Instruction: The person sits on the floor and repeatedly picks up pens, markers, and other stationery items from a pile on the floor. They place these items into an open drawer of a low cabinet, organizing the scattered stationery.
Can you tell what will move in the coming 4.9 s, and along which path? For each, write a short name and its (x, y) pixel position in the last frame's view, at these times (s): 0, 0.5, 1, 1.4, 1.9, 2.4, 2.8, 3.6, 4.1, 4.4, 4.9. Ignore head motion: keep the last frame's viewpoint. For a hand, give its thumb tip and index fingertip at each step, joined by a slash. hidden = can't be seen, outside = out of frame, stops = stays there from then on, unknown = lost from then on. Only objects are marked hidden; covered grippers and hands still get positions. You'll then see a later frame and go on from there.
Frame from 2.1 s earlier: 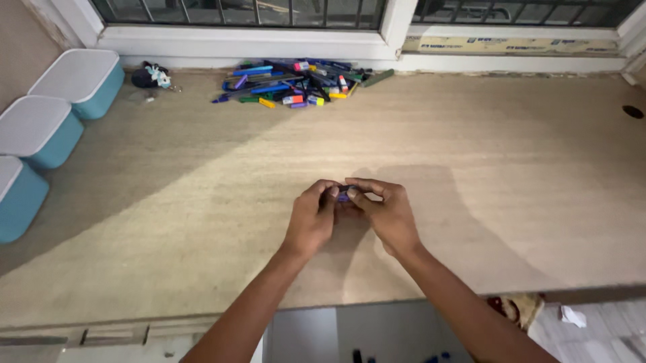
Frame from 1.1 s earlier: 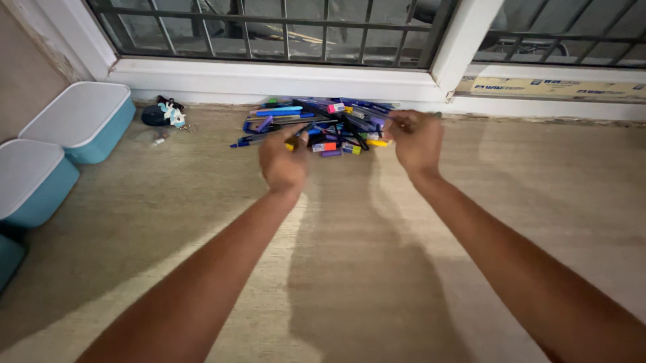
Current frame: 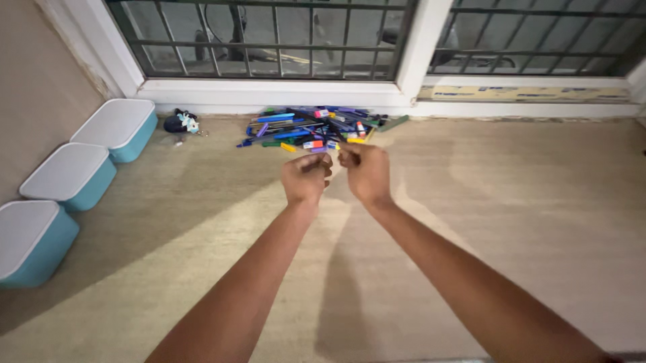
left hand: (325, 163)/(330, 160) (370, 218)/(376, 215) (414, 346)/(419, 341) outside outside outside outside outside outside outside outside
right hand: (348, 156)/(341, 149) (386, 213)/(374, 202) (433, 344)/(424, 330) outside outside outside outside outside outside outside outside

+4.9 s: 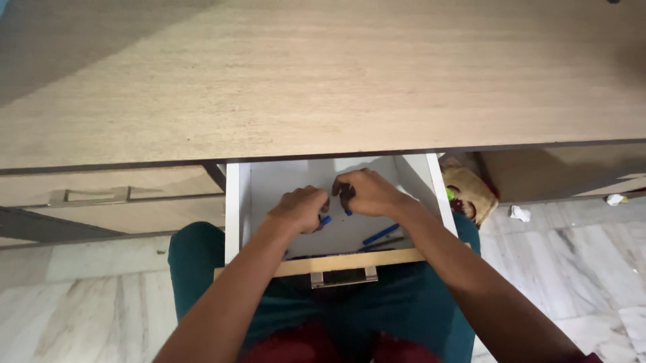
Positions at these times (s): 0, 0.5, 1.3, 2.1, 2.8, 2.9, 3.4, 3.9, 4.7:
black pen cap: (329, 203) (338, 210) outside outside outside outside hidden hidden hidden
blue pen cap: (347, 210) (349, 201) (353, 42) outside outside outside outside outside hidden
blue pen cap: (325, 221) (341, 194) (345, 73) outside outside outside outside hidden hidden
left hand: (317, 226)/(322, 212) (335, 203)/(333, 190) (342, 72)/(339, 68) outside outside outside outside outside (333, 195)/(326, 202)
right hand: (348, 199)/(337, 195) (344, 189)/(339, 183) (353, 78)/(353, 62) outside outside outside outside outside (347, 202)/(340, 197)

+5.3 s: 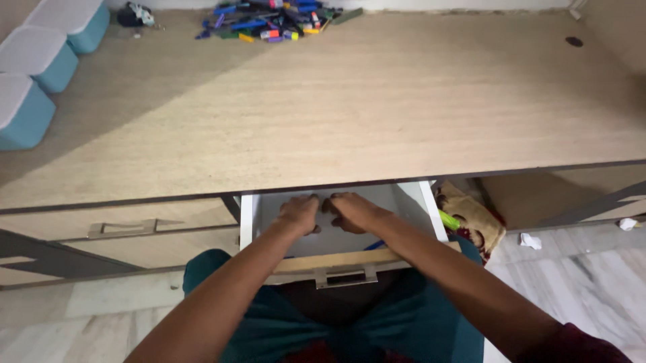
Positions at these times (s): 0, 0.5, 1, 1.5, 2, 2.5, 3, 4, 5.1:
blue pen cap: hidden (292, 260) hidden hidden hidden hidden hidden (327, 208) (276, 61)
small dark pen piece: hidden hidden hidden hidden hidden hidden hidden (338, 194) (334, 59)
left hand: (318, 232)/(312, 208) (312, 235)/(307, 219) (308, 255)/(308, 252) (299, 252)/(301, 252) (299, 270)/(298, 267) (309, 263)/(311, 260) (307, 272)/(309, 271) (336, 197)/(335, 194) (261, 65)/(263, 61)
right hand: (336, 224)/(327, 211) (335, 224)/(328, 222) (338, 242)/(334, 243) (334, 254)/(323, 254) (322, 273)/(309, 279) (323, 272)/(312, 273) (337, 255)/(324, 258) (342, 192)/(333, 186) (342, 61)/(341, 59)

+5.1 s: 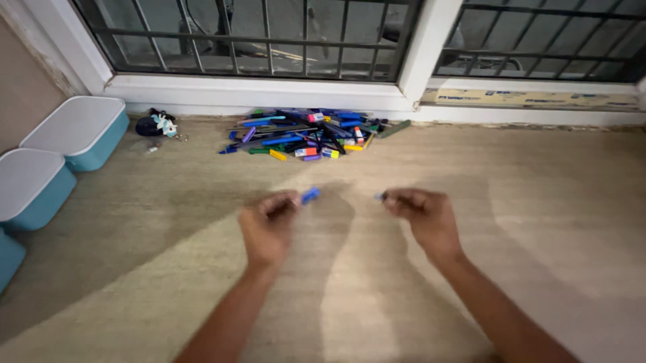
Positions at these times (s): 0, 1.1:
blue pen cap: (310, 196) (261, 140)
small dark pen piece: (382, 197) (365, 144)
left hand: (292, 205)/(295, 200) (264, 149)/(251, 136)
right hand: (393, 202)/(390, 196) (365, 146)/(367, 145)

